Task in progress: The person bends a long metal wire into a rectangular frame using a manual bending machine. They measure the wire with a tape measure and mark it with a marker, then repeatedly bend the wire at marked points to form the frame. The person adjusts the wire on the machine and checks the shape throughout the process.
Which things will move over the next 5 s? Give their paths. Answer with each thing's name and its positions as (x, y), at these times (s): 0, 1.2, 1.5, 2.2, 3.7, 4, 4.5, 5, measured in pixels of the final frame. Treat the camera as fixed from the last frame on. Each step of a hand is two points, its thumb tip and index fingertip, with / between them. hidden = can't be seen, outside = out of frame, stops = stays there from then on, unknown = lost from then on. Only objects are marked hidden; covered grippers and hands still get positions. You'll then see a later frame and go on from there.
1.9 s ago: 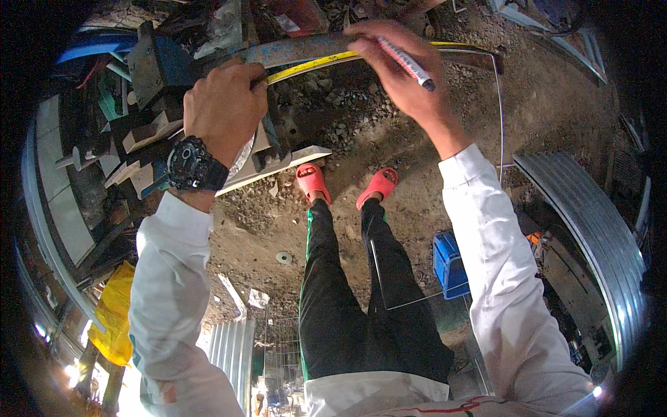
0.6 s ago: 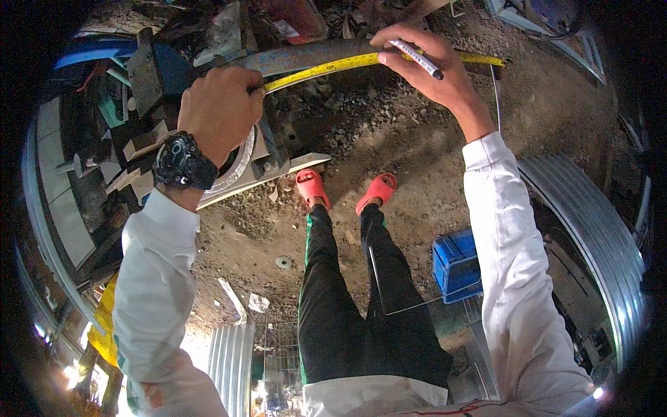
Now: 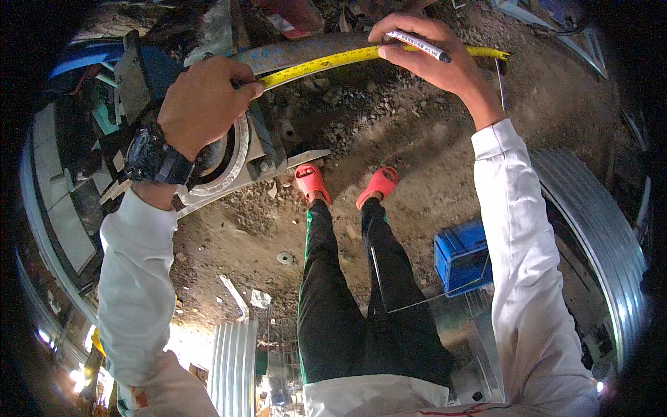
yellow tape measure: (333, 60) (305, 68) (307, 67) (310, 66) (305, 236) (358, 317) (544, 362) hidden
white marker pen: (419, 46) (368, 77) (371, 76) (375, 77) hidden hidden hidden hidden
left hand: (255, 88)/(245, 84) (259, 83)/(248, 82) (258, 84)/(246, 83) (259, 84)/(249, 83) (289, 213)/(277, 190) (329, 266)/(356, 246) (573, 353)/(574, 305) unknown
right hand: (382, 51)/(374, 40) (327, 81)/(335, 72) (331, 82)/(338, 75) (331, 83)/(340, 75) unknown

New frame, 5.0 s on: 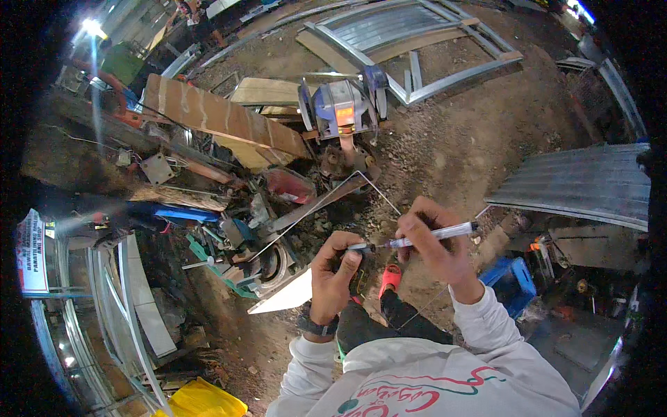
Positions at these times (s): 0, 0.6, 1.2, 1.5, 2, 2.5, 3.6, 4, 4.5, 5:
yellow tape measure: (359, 279) hidden hidden hidden (358, 325) (369, 274) hidden hidden hidden hidden
white marker pen: (429, 236) (424, 280) hidden hidden hidden hidden hidden hidden hidden hidden
left hand: (358, 249)/(361, 245) (383, 272)/(398, 278) (355, 289)/(367, 296) (348, 298)/(356, 304) (353, 301)/(349, 300) (357, 262)/(365, 263) (351, 90)/(322, 76) (322, 266)/(320, 261) (197, 267)/(185, 262) (193, 253)/(193, 249)
right hand: (404, 221)/(407, 237) (402, 272)/(398, 276) (441, 293)/(444, 294) (444, 302)/(448, 302) (441, 310)/(445, 306) (441, 320)/(445, 312) (454, 354)/(453, 351) (457, 352)/(457, 347) (398, 187)/(403, 197) (405, 192)/(412, 202)

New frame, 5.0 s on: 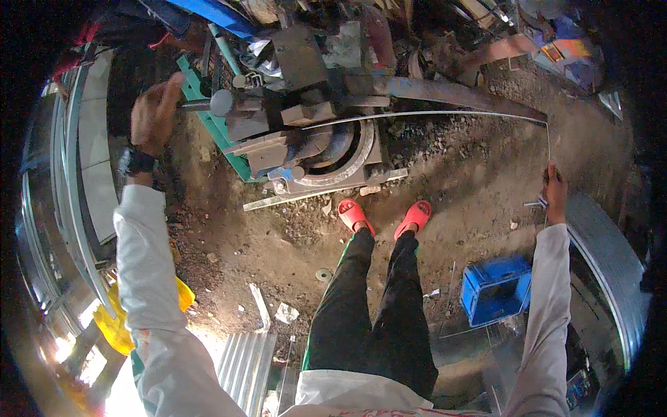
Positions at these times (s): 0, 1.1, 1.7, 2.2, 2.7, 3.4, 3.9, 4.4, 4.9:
bent metal wire frame: (549, 167) (498, 185) (453, 191) (463, 194) (455, 191) (459, 198) (450, 201) (464, 194) (466, 196)
steel clamp screw handle: (190, 105) (223, 168) (223, 168) (223, 168) (223, 168) (223, 168) (223, 168) (213, 156) (175, 90)
left hand: (175, 83)/(179, 76) (237, 151)/(231, 148) (239, 150)/(234, 145) (233, 151)/(231, 145) (237, 153)/(230, 148) (238, 147)/(229, 145) (227, 149)/(224, 143) (218, 215)/(212, 193) (147, 108)/(154, 96)
right hand: (551, 162)/(546, 176) (509, 150)/(503, 170) (487, 145)/(475, 148) (476, 106)/(469, 109) (469, 104)/(463, 99) (468, 109)/(465, 106) stops

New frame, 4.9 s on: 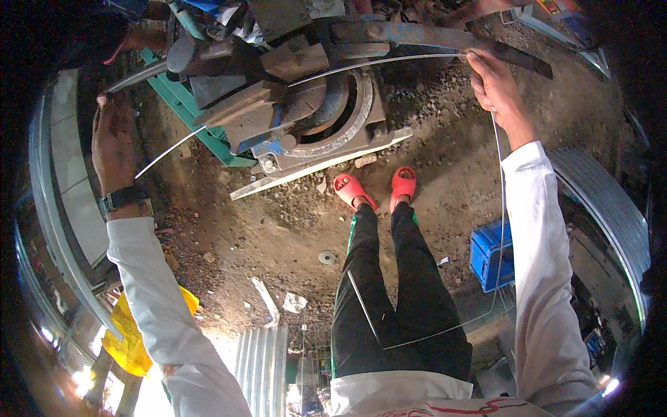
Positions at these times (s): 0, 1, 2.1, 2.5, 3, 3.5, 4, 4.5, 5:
bent metal wire frame: (498, 146) (497, 147) (497, 150) (495, 146) (494, 133) (493, 134) (494, 128) (492, 142) (494, 142)
steel clamp screw handle: (135, 78) (128, 95) (126, 95) (127, 93) (132, 103) (132, 103) (132, 103) (149, 95) (146, 98)
left hand: (106, 104)/(113, 90) (206, 141)/(190, 124) (98, 112)/(119, 88) (99, 111)/(111, 94) (214, 131)/(198, 114) (214, 133)/(208, 105) (211, 126)/(212, 105) (193, 111)/(205, 104) (203, 134)/(191, 123)
right hand: (469, 55)/(464, 54) (466, 58)/(459, 56) (469, 59)/(462, 57) (467, 57)/(461, 56) (471, 56)/(465, 57) (470, 56)/(465, 56) (445, 6)/(453, 1) (101, 149)/(109, 131) (103, 153)/(109, 141)

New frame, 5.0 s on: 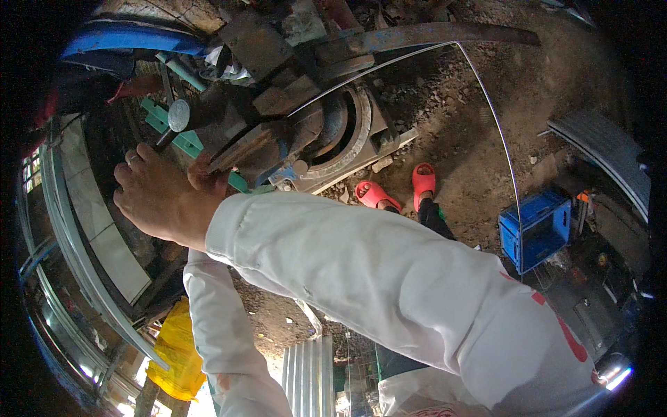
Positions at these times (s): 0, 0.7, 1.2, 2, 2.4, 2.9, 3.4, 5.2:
bent metal wire frame: (499, 127) (503, 132) (515, 180) (398, 65) (392, 90) (382, 103) (479, 72) (372, 90)
steel clamp screw handle: (159, 144) (211, 156) (291, 87) (226, 52) (227, 69) (223, 70) stops
left hand: (222, 169)/(208, 160) (221, 161)/(220, 152) (230, 167)/(214, 144) (204, 162)/(216, 149) (218, 193)/(207, 180) (224, 211)/(202, 192) (226, 191)/(213, 171) (241, 183)/(228, 158)
right hand: (130, 203)/(133, 191) (236, 254)/(240, 239) (350, 93)/(336, 71) unknown

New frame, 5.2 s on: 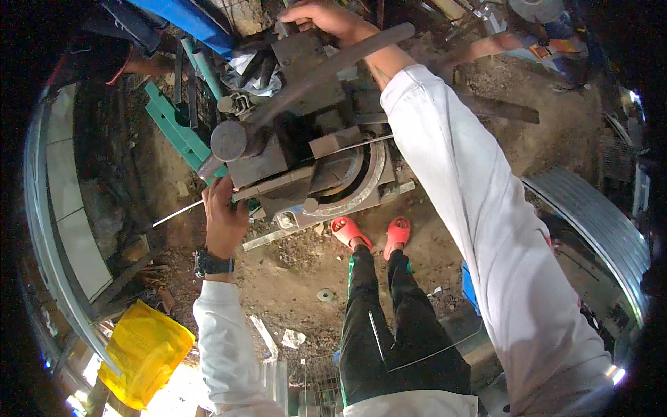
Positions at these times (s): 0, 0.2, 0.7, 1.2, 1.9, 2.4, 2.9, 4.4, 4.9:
bent metal wire frame: (375, 140) (370, 136) (369, 133) (489, 231) (401, 123) (398, 130) (397, 137) (476, 228) (463, 219)
left hand: (234, 211)/(226, 184) (235, 205)/(227, 179) (228, 210)/(217, 190) (212, 196)/(204, 186) (225, 206)/(208, 186) (222, 213)/(205, 194) (221, 225)/(205, 204) (344, 292)/(361, 297) (339, 253)/(348, 266)
right hand: (262, 32)/(266, 39) (269, 18)/(272, 33) (253, 30)/(266, 40) (367, 31)/(364, 26) (281, 40)/(286, 28) (267, 32)/(272, 21) (254, 25)/(256, 16) (471, 287)/(461, 295) (474, 311)/(467, 323)

